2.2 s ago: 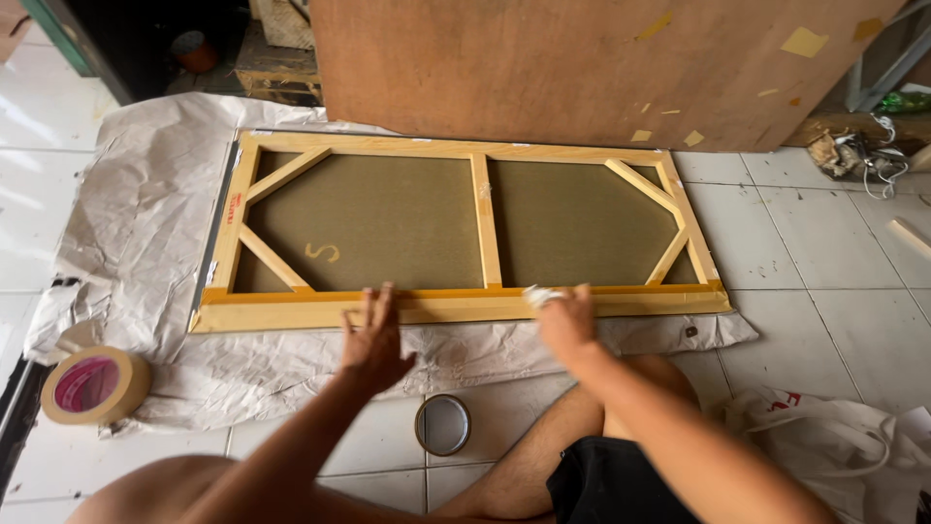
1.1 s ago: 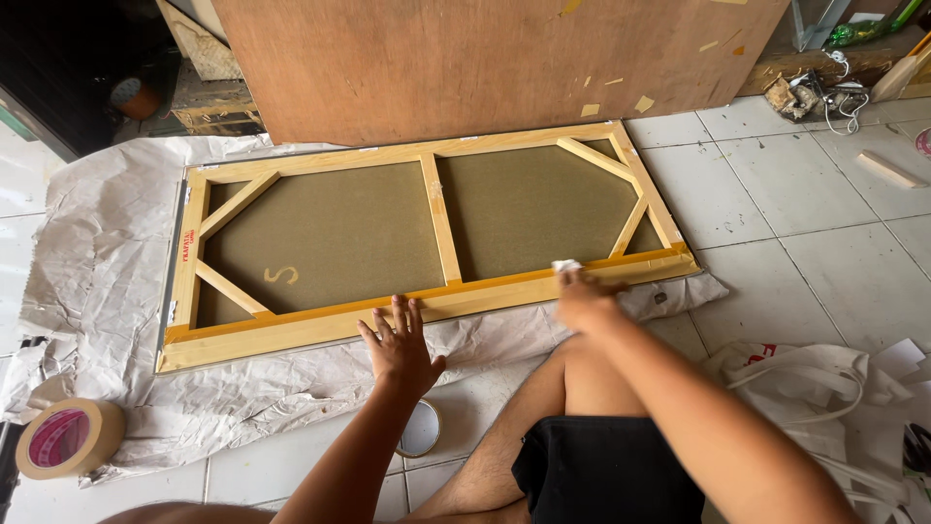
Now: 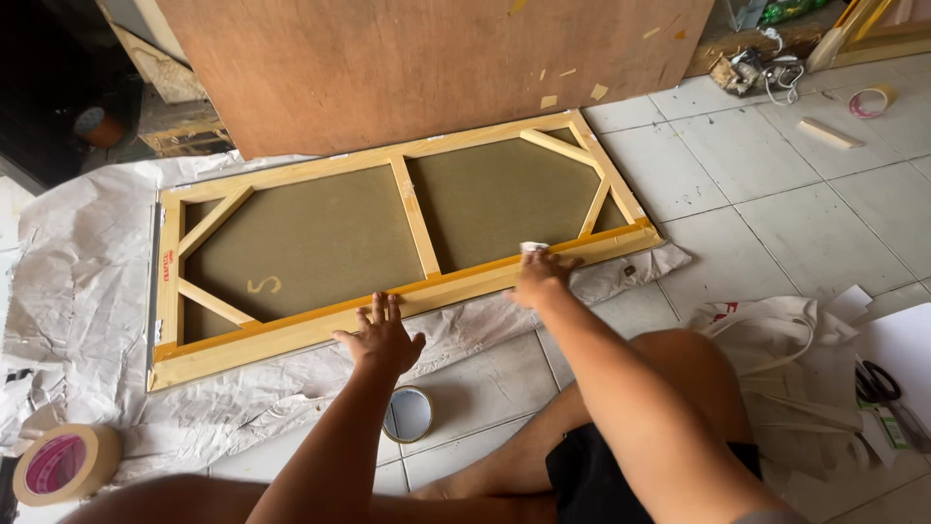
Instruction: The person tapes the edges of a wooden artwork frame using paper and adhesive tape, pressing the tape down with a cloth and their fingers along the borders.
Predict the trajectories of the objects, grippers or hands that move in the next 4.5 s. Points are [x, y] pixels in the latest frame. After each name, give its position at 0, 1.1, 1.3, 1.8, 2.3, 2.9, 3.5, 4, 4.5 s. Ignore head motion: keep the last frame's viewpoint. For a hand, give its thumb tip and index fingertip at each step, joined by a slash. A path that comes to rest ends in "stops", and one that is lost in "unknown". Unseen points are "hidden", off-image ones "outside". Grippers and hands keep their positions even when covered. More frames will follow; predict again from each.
small white cloth: [534, 250] [626, 226] [603, 235] [632, 224] [600, 235] [592, 238] [646, 217] [613, 223] [511, 252]
left hand: [421, 336]/[391, 300] [571, 303]/[557, 257] [575, 309]/[556, 258] [577, 310]/[557, 260] [576, 310]/[556, 259] [578, 312]/[557, 258] [578, 313]/[559, 257] [581, 314]/[560, 259] [490, 323]/[484, 274]
right hand: [501, 292]/[529, 250] [621, 260]/[632, 236] [602, 267]/[606, 246] [631, 252]/[638, 234] [600, 268]/[602, 242] [603, 274]/[593, 244] [646, 261]/[652, 228] [632, 264]/[617, 234] [533, 286]/[519, 260]

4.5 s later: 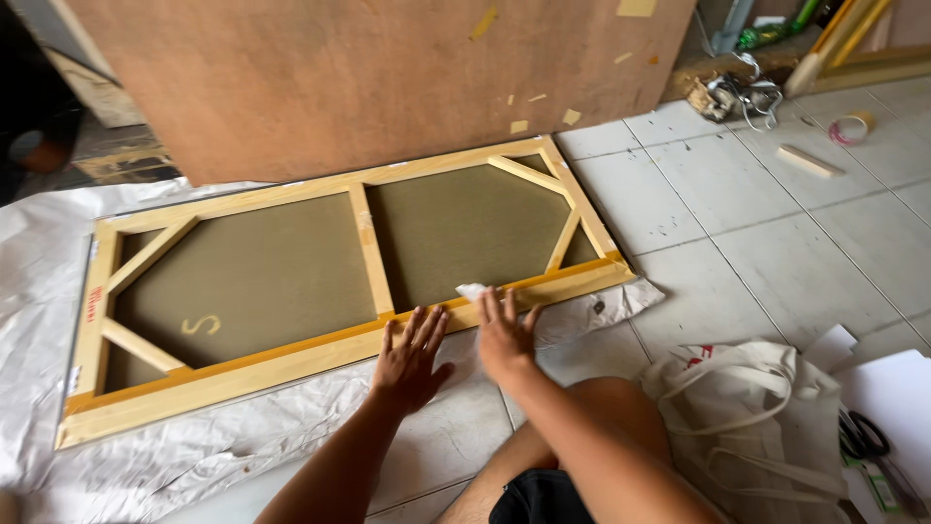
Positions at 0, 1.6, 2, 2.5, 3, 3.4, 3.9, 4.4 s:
small white cloth: [471, 293] [369, 345] [388, 325] [369, 336] [544, 282] [402, 335] [454, 342] [539, 326]
left hand: [450, 367]/[444, 314] outside [317, 385]/[295, 345] [343, 386]/[297, 347] [347, 378]/[339, 345] [357, 383]/[349, 343] [362, 386]/[351, 344] [359, 396]/[351, 343]
right hand: [496, 328]/[483, 298] [447, 422]/[451, 422] [372, 370]/[389, 321] [375, 383]/[369, 335] [548, 329]/[544, 283] [434, 379]/[405, 331] [461, 375]/[448, 346] [533, 351]/[530, 323]

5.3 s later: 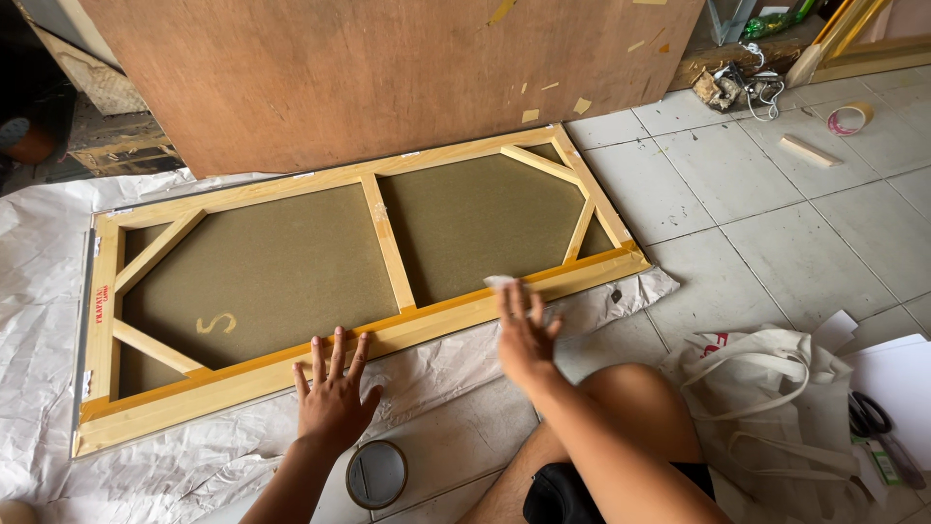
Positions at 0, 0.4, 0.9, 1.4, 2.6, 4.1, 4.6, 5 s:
small white cloth: [500, 284] [586, 256] [588, 257] [638, 250] [572, 295] [341, 344] [172, 399] [96, 436]
left hand: [383, 391]/[366, 336] [394, 385]/[365, 338] [525, 331]/[499, 285] [538, 338]/[500, 286] [526, 345]/[500, 285] [144, 459]/[114, 416] [122, 487]/[56, 467] [129, 489]/[65, 468]
right hand: [517, 339]/[500, 288] [597, 298]/[584, 255] [606, 296]/[588, 260] [642, 289]/[642, 252] [577, 314]/[574, 293] [344, 403]/[328, 355] [196, 462]/[148, 426] [119, 485]/[78, 464]

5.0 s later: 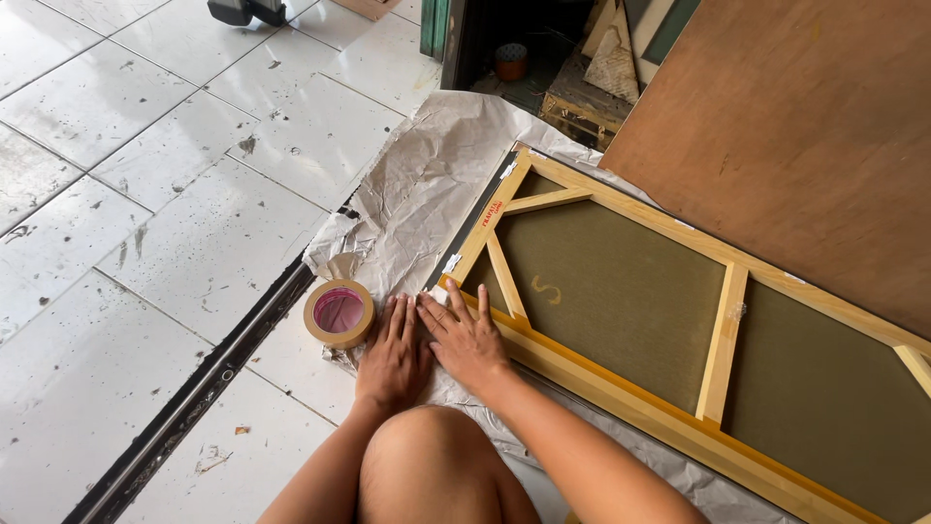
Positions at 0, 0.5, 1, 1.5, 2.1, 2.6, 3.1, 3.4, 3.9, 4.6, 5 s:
small white cloth: [438, 297] [572, 391] [702, 496] outside stops
small scrap of clear tape: [738, 310] [738, 310] [738, 310] [738, 310] [738, 310] [731, 310] [743, 332] [753, 394] [736, 504] [707, 498] [711, 492]
left hand: [426, 348]/[411, 302] [425, 338]/[413, 293] [581, 396]/[563, 360] [614, 423]/[626, 383] [635, 414]/[624, 393] [681, 430]/[683, 397] [697, 447]/[716, 407] [683, 452]/[711, 410] outside/[711, 504] [706, 510]/[691, 488] [702, 497]/[692, 492]
right hand: [430, 344]/[419, 307] [541, 440]/[552, 388] [699, 481]/[692, 500] [693, 417]/[693, 406] [706, 395]/[715, 397] [728, 311]/[727, 297] [742, 329]/[731, 328] [765, 393]/[759, 387] [733, 506]/[733, 495] [722, 502]/[710, 488] [718, 497]/[719, 484]

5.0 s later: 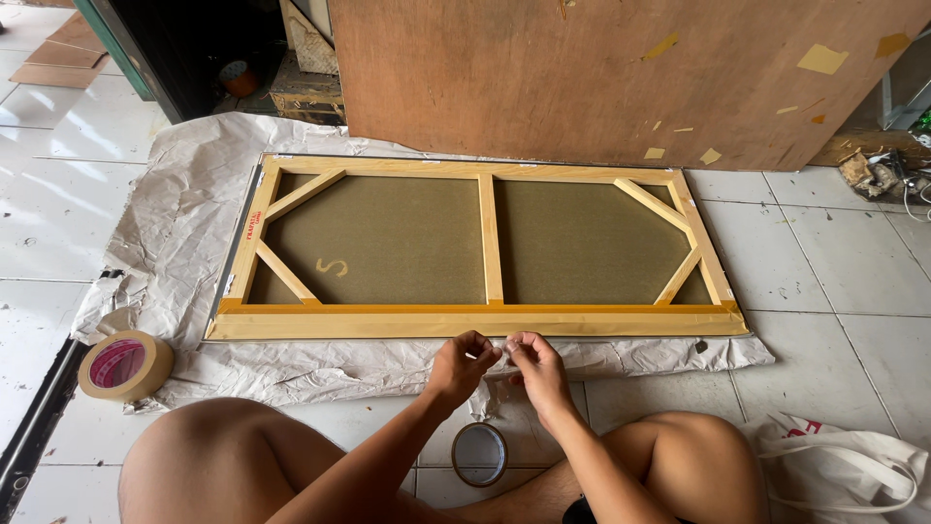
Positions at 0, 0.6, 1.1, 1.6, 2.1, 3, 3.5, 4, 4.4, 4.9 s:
wooden canvas frame: [490, 246] [490, 246] [490, 246] [490, 246] [490, 246] [492, 236] [511, 225] [525, 242] [611, 142] outside
small scrap of clear tape: [500, 345] [519, 337] [499, 343] [499, 332] hidden hidden hidden hidden hidden hidden
left hand: [499, 352]/[494, 353] [503, 355]/[507, 339] [501, 344]/[502, 339] [491, 324]/[494, 320] [466, 308]/[468, 291] [483, 313]/[479, 308] [471, 206]/[475, 179] [584, 160]/[592, 96] [702, 5]/outside unknown
right hand: [506, 346]/[509, 337] [538, 330]/[531, 337] [500, 345]/[498, 340] [510, 346]/[508, 340] [488, 264]/[493, 256] [481, 204]/[503, 204] [502, 196]/[525, 195] [507, 218]/[539, 214] [595, 128]/[635, 100] unknown

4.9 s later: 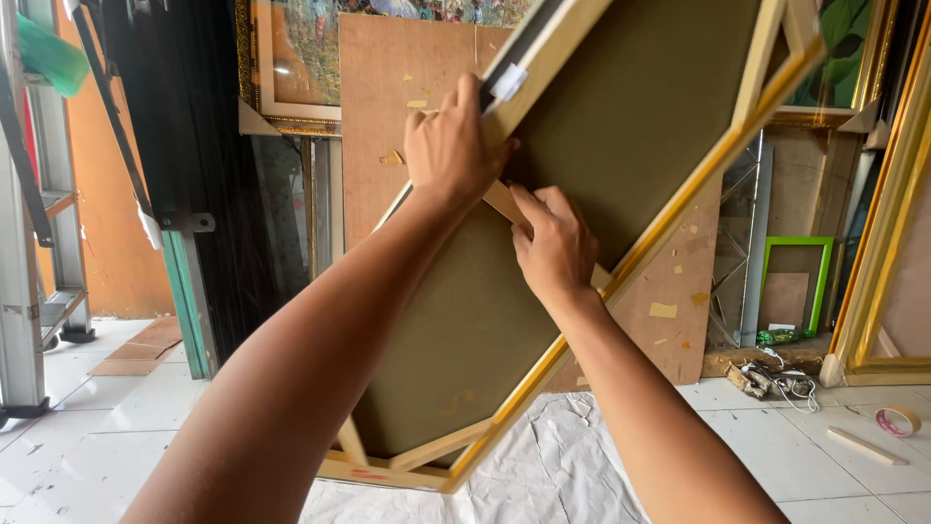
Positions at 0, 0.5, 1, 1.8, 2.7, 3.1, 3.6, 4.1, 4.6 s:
wooden canvas frame: [531, 226] [521, 184] [505, 181] [470, 351] [464, 480] stops
left hand: [516, 146]/[474, 106] [439, 137]/[380, 106] [402, 192]/[347, 212] [435, 443]/[436, 472] outside outside outside outside outside
right hand: [528, 232]/[511, 189] [510, 202]/[539, 170] [517, 158]/[558, 168] [460, 352]/[475, 346] [453, 468]/[469, 467] [461, 474]/[471, 468] outside outside outside

